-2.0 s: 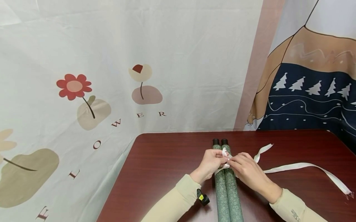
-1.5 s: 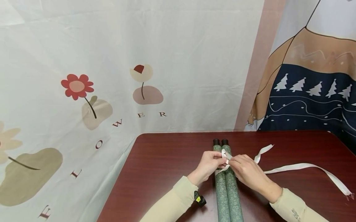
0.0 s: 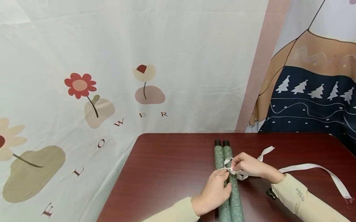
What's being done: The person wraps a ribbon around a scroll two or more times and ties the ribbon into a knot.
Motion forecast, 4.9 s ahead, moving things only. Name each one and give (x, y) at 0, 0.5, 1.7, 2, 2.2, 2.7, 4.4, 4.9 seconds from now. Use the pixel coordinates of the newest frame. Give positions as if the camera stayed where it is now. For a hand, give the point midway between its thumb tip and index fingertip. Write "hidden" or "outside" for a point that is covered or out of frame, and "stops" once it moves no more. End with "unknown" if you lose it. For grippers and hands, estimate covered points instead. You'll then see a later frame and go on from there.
left hand: (225, 176) (227, 175) (223, 177) (223, 173) (223, 172) (220, 168) (194, 173) (179, 171)

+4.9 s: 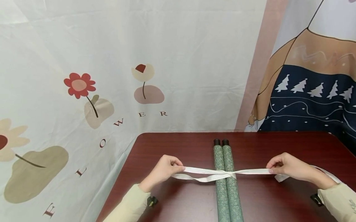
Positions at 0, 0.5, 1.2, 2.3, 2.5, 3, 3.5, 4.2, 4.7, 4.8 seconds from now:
left hand: (179, 170) (168, 171) (160, 171) (149, 171) (148, 171) (146, 172) (146, 170) (192, 164) (205, 173) (206, 175)
right hand: (264, 171) (273, 173) (283, 173) (301, 179) (303, 179) (306, 178) (303, 178) stops

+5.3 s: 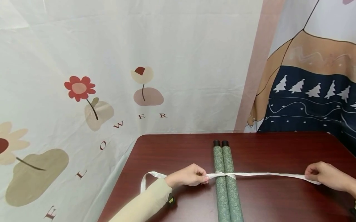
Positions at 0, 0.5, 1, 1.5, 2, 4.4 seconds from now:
right hand: (303, 178) (303, 178) (303, 178) (304, 179) (304, 179) (300, 160)

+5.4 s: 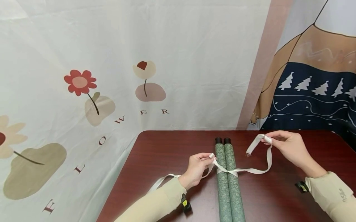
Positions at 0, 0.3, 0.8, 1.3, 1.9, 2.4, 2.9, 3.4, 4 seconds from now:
left hand: (210, 158) (211, 158) (211, 159) (211, 158) (214, 157) (220, 158) (217, 156) (208, 150) (211, 157)
right hand: (262, 138) (250, 133) (229, 138) (228, 156) (237, 151) (221, 154) stops

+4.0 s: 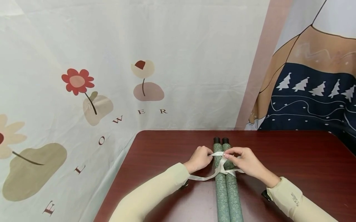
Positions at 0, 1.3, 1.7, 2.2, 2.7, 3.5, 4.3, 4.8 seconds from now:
left hand: (209, 157) (219, 175) (231, 183) (239, 188) (237, 184) (224, 160) (220, 160) (219, 160)
right hand: (220, 156) (223, 152) (222, 152) (220, 153) (221, 154) (220, 155) (224, 169) (223, 178)

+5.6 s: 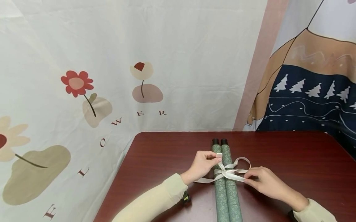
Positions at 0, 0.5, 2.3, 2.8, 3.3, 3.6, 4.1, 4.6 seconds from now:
left hand: (216, 160) (216, 159) (212, 159) (213, 159) (214, 159) (214, 159) (215, 160) (219, 168)
right hand: (239, 182) (255, 184) unknown

